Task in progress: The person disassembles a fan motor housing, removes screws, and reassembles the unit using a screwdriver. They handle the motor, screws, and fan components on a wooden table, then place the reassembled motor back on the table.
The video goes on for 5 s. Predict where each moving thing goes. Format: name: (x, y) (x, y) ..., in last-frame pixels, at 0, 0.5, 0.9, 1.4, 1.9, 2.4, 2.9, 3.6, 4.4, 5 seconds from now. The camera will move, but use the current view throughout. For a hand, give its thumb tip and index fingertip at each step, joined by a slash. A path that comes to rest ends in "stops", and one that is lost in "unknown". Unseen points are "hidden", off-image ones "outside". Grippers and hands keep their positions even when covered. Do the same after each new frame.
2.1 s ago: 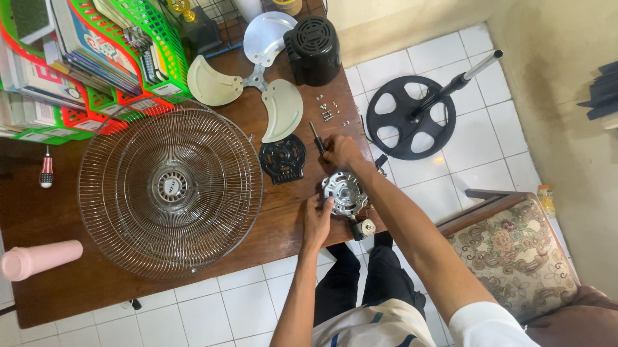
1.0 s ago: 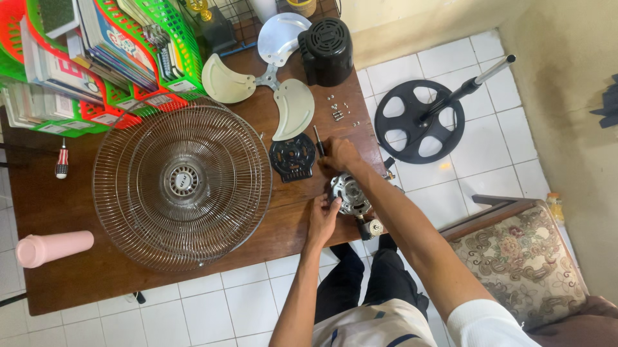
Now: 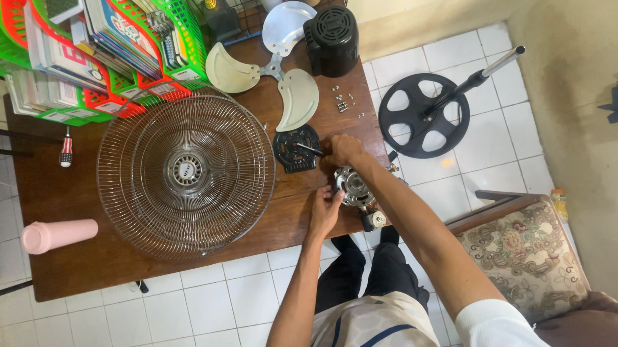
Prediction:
left hand: (343, 193)/(333, 187) (340, 194)/(330, 187) (340, 194)/(329, 187) (330, 181)/(330, 182) (331, 171)/(333, 175) (329, 172)/(327, 172) (331, 187)/(317, 173) (345, 157)/(339, 150) (354, 130)/(349, 124) (351, 126)/(345, 124)
right hand: (324, 161)/(323, 147) (323, 154)/(315, 148) (325, 160)/(321, 149) (360, 148)/(363, 142) (365, 181)/(369, 171) (364, 193)/(371, 175) (380, 194)/(380, 178) (387, 158)/(386, 146) (362, 127)/(360, 118) (363, 132)/(361, 117)

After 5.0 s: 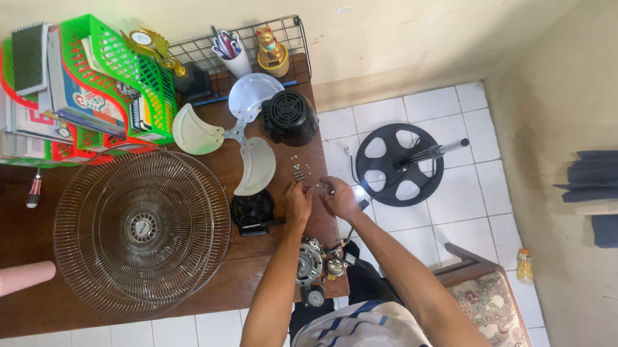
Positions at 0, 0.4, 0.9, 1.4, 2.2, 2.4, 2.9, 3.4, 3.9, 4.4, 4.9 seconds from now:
black-handled screwdriver: (267, 224) (267, 224) (267, 224) (267, 224) (267, 224) (267, 224) (265, 218) (274, 206) (233, 265) outside outside
small metal screw: hidden hidden hidden hidden hidden hidden hidden hidden hidden (233, 314) (263, 336)
left hand: (313, 188)/(308, 185) (310, 199)/(305, 197) (283, 267)/(283, 262) (265, 312)/(269, 301) (224, 317)/(227, 309) (216, 315)/(216, 307) (212, 305)/(216, 298) (205, 303)/(209, 296) (205, 301)/(208, 295) (218, 315)/(223, 308) (256, 341)/(260, 331)
right hand: (323, 196)/(323, 180) (333, 212)/(334, 199) (288, 286)/(287, 274) (268, 346)/(265, 336) (253, 335)/(253, 317) (264, 283)/(265, 269) (276, 226)/(273, 215) (287, 205)/(282, 196) (242, 272)/(242, 261) outside outside

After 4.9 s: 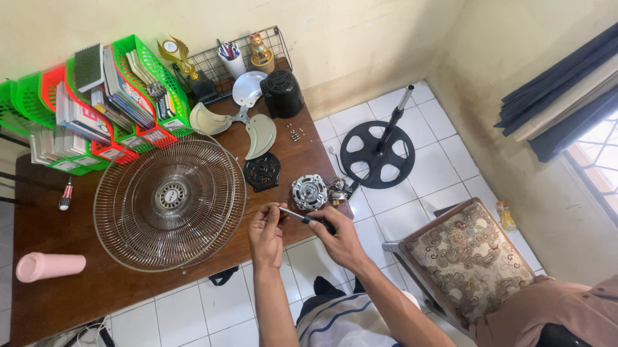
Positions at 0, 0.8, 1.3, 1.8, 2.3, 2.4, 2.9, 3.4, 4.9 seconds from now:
black-handled screwdriver: (306, 219) (321, 225) (307, 226) (300, 223) (308, 234) (310, 235) (318, 225) (319, 222) (318, 218)
small metal screw: (279, 207) (291, 217) (283, 210) (282, 205) (298, 216) (302, 217) (310, 209) (310, 207) hidden
left hand: (274, 209)/(276, 206) (287, 214)/(289, 213) (280, 211)/(282, 208) (278, 206)/(281, 202) (296, 216)/(299, 217) (300, 218)/(300, 217) (308, 215)/(309, 212) (308, 214)/(310, 210) (306, 199)/(298, 179)
right hand: (311, 223)/(308, 216) (325, 232)/(324, 220) (313, 226)/(307, 226) (298, 234)/(303, 223) (306, 242)/(310, 236) (308, 242)/(312, 237) (317, 232)/(321, 228) (318, 230)/(319, 228) (316, 225)/(323, 226)

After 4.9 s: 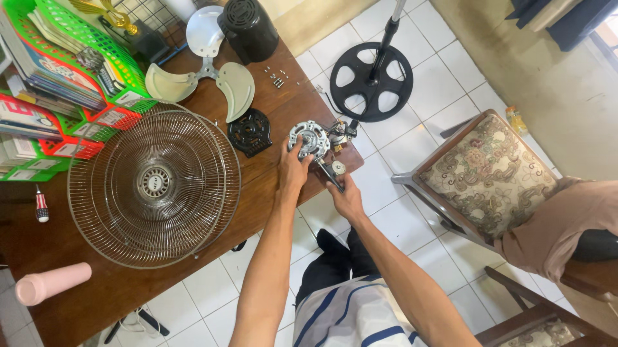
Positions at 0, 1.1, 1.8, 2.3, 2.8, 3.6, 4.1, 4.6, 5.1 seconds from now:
right hand: (329, 184)/(337, 182) (329, 180)/(337, 182) (331, 178)/(339, 180) (330, 174)/(335, 180) (337, 172)/(330, 184) (335, 177)/(329, 186) (335, 178)/(335, 184) (331, 180)/(337, 182) (328, 182)/(337, 182)

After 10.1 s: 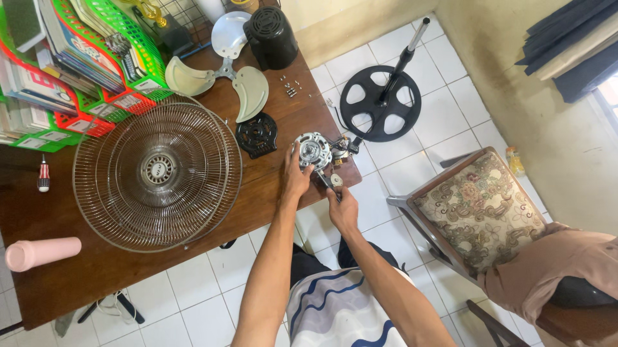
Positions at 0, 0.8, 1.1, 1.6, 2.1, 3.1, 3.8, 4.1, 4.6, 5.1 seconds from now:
left hand: (313, 166)/(297, 141) (314, 167)/(298, 142) (313, 166)/(297, 142) (314, 166)/(298, 141) (311, 168)/(297, 143) (299, 141)/(294, 138) stops
right hand: (330, 190)/(334, 191) (329, 194)/(336, 195) (330, 192)/(335, 194) (330, 187)/(333, 201) (328, 191)/(333, 196) (327, 186)/(331, 200) (327, 186)/(331, 203) (326, 192)/(331, 192) (328, 185)/(330, 198) (330, 185)/(331, 199)

